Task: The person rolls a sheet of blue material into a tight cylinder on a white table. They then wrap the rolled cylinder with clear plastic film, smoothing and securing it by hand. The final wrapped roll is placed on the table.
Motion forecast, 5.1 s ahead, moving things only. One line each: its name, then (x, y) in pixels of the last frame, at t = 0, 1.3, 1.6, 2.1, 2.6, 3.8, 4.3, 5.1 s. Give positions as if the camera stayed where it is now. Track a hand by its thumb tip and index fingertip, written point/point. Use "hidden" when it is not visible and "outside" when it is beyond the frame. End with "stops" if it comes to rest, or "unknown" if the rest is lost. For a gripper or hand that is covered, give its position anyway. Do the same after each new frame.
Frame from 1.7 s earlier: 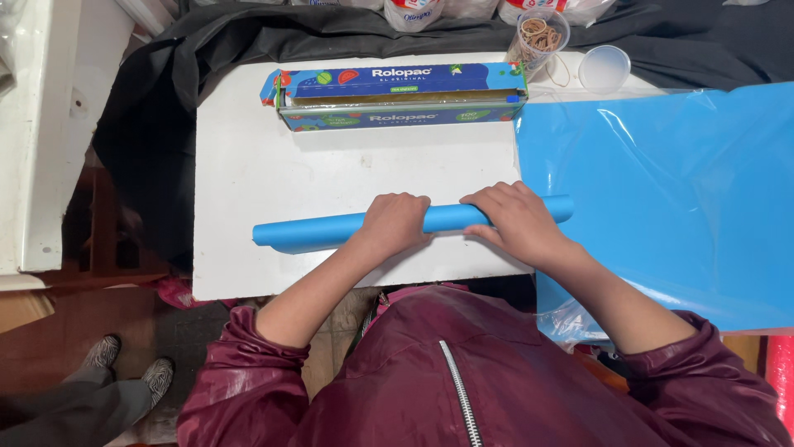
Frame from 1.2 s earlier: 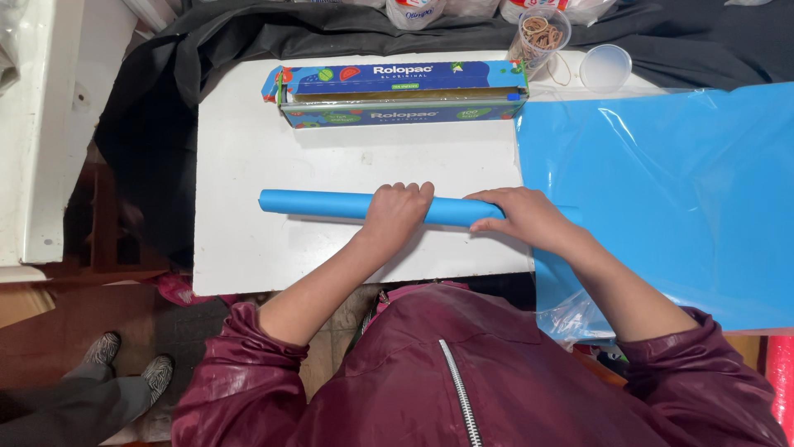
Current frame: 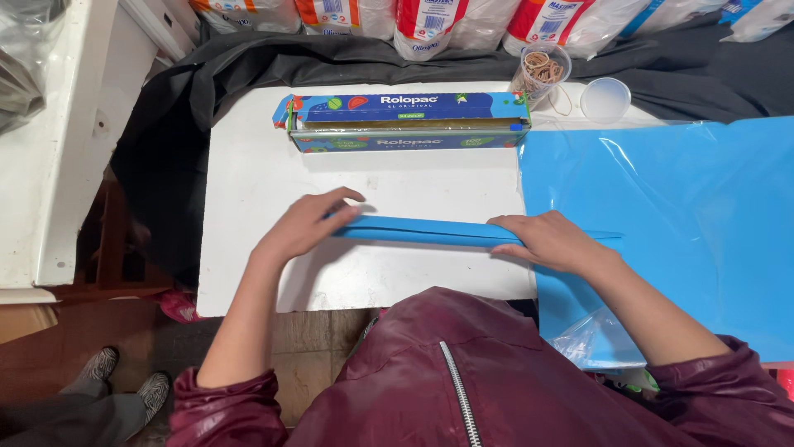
rolled blue sheet: (465, 233) (445, 226) (447, 221) (442, 222) (441, 222) (471, 215) (542, 144) (564, 143)
small blue slide cutter on the film box: (516, 127) (516, 127) (516, 127) (489, 130) (323, 134) (294, 135) stops
left hand: (368, 220)/(368, 209) (409, 232)/(416, 213) (406, 232)/(411, 212) (405, 235)/(406, 216) (406, 234)/(407, 217) (424, 209)/(424, 192) (306, 139)/(295, 133) (309, 135)/(297, 140)
right hand: (490, 250)/(487, 227) (457, 234)/(451, 219) (471, 204)/(471, 195) (495, 130)/(492, 123) (330, 140)/(330, 138) (449, 222)/(449, 202) (532, 160)/(528, 133) (519, 151)/(516, 145)

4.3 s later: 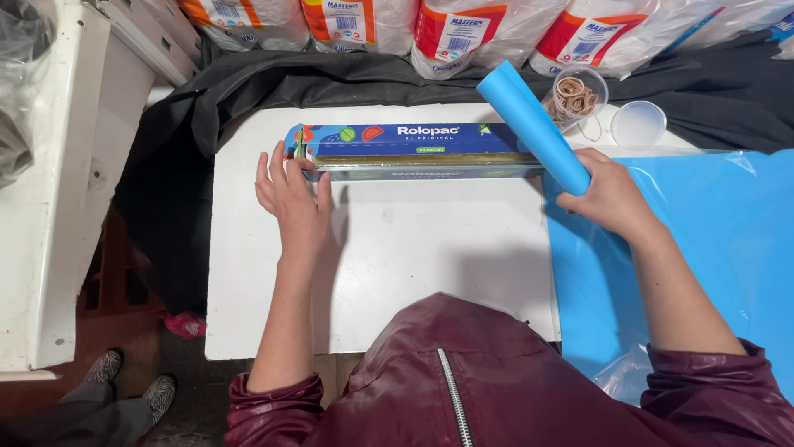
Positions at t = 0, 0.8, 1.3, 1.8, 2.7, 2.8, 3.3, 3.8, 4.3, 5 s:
rolled blue sheet: (578, 184) (606, 189) (593, 179) (602, 159) (674, 145) (687, 157) (643, 304) (579, 303) (497, 257) (474, 245)
clear plastic film sheet: hidden hidden (433, 159) (432, 141) (447, 82) (456, 101) (445, 246) (435, 245) (436, 259) (433, 232)
left hand: (323, 175)/(311, 169) (324, 164)/(311, 169) (320, 155)/(320, 159) (313, 132)/(314, 140) (270, 55)/(272, 64) (272, 74)/(272, 89) (317, 288)/(315, 301) (325, 292)/(326, 299) (328, 288)/(328, 293) (325, 283)/(325, 288)
right hand: (566, 201)/(563, 170) (555, 194)/(550, 185) (558, 181)/(558, 173) (582, 162)/(560, 120) (664, 122)/(665, 46) (677, 139)/(679, 59) (616, 327)/(602, 303) (565, 321)/(553, 294) (471, 271)/(473, 236) (434, 257)/(435, 232)

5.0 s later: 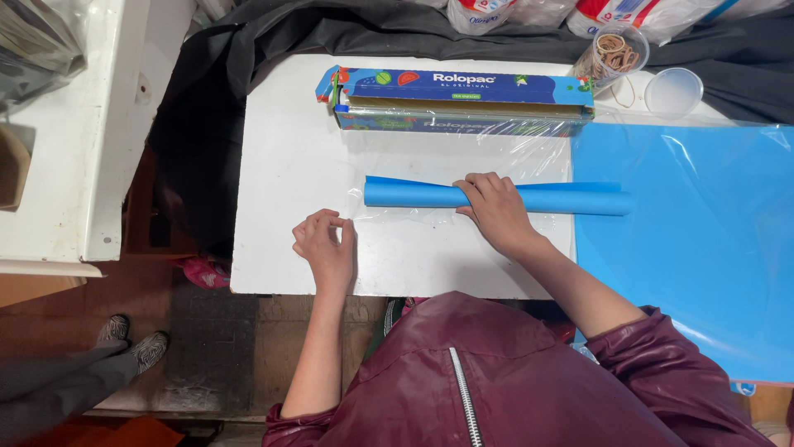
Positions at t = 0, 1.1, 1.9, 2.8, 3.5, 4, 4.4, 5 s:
clear plastic film sheet: (462, 171) (474, 158) stops
small blue slide cutter on the film box: (341, 108) (341, 108) (341, 108) (348, 110) (361, 112) (441, 117) (550, 119) (592, 123)
left hand: (348, 224)/(347, 229) (441, 209)/(443, 187) stops
right hand: (456, 208)/(458, 184) (466, 213)/(466, 183) (552, 178)/(555, 149) (356, 111)/(353, 110) (366, 111)/(365, 112) (444, 114)/(442, 116) (557, 119)/(552, 124) (580, 179)/(585, 171)

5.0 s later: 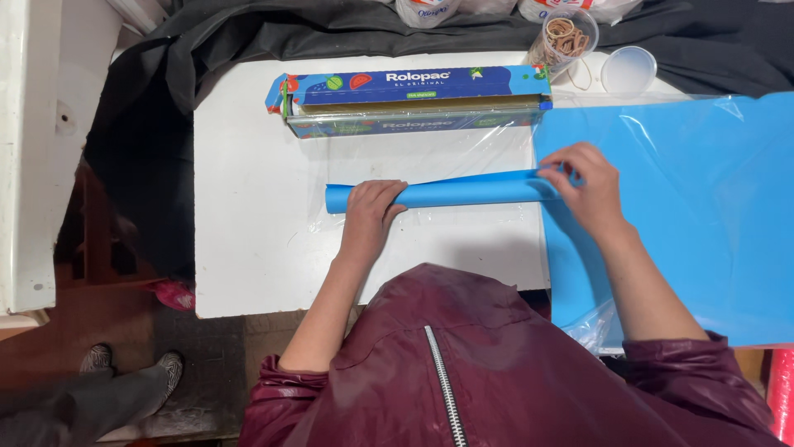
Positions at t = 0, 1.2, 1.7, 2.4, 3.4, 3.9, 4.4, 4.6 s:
left hand: (406, 206)/(406, 184) (406, 207)/(406, 186) (406, 206)/(407, 185) (406, 206)/(407, 185) (406, 204)/(407, 182) (431, 231)/(422, 213) (422, 203)/(416, 206) (423, 198)/(415, 200)
right hand: (539, 164)/(543, 156) (528, 194)/(537, 183) (513, 190)/(520, 190) (503, 198)/(487, 189) (463, 201)/(473, 196) (464, 199)/(473, 195) stops

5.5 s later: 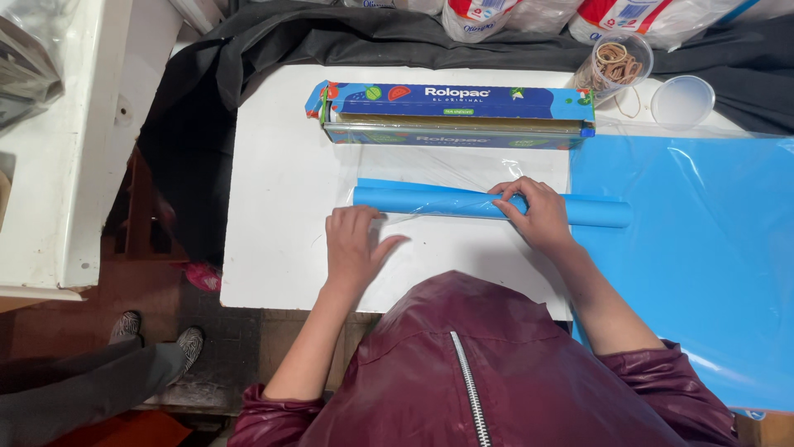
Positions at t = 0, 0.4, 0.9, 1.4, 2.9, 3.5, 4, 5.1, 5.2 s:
left hand: (401, 232)/(378, 215) (376, 214)/(368, 216) (372, 184)/(367, 188) (351, 201)/(341, 199) (412, 180)/(409, 185) (353, 188)/(351, 178) (442, 207)/(458, 190) (454, 164)/(466, 151) (482, 165)/(491, 160)
right hand: (495, 202)/(506, 201) (494, 201)/(505, 200) (495, 200)/(507, 200) (496, 199)/(507, 199) (496, 195)/(507, 196) (495, 193)/(506, 193) (510, 194)/(518, 186) (478, 209)/(481, 186) (478, 208)/(483, 186)

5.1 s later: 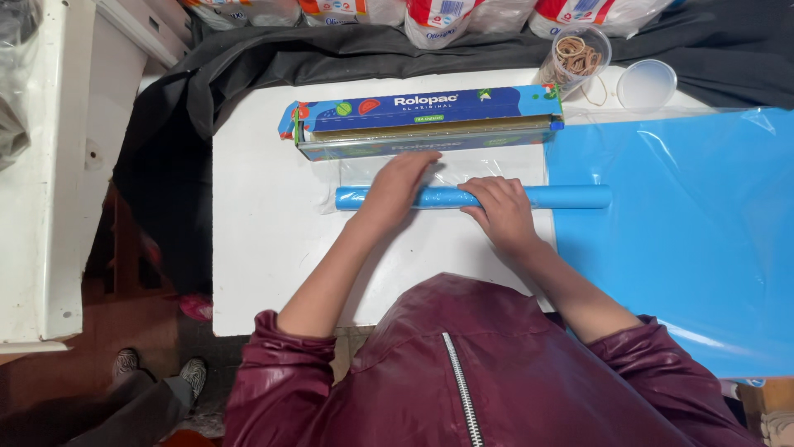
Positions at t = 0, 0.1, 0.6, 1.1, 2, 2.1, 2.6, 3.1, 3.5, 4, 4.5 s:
rolled blue sheet: (473, 196) (473, 197) (471, 198) (476, 206) (475, 201) (474, 198) (474, 188) (470, 189) (479, 206) (482, 207) (497, 201)
clear plastic film sheet: (443, 181) (444, 183) (434, 182) (435, 191) (437, 192) (437, 192) (440, 186) (438, 192) (443, 208) (440, 213) (453, 205)
left hand: (429, 168)/(440, 154) (458, 166)/(466, 160) (497, 159)/(496, 162) (495, 156)/(501, 148) (413, 225)/(414, 203) (416, 224)/(413, 197) (415, 206)/(409, 178) (416, 202)/(410, 185) (415, 223)/(420, 201) (412, 229)/(416, 212) (404, 219)/(414, 205)
right hand: (459, 209)/(460, 187) (459, 208)/(461, 186) (460, 207)/(471, 196) (467, 218)/(468, 199) (472, 216)/(474, 189) (474, 211)/(478, 186) (474, 199)/(482, 173) (473, 196)/(479, 179) (468, 219)/(485, 200) (465, 236)/(470, 201) (468, 214)/(475, 193)

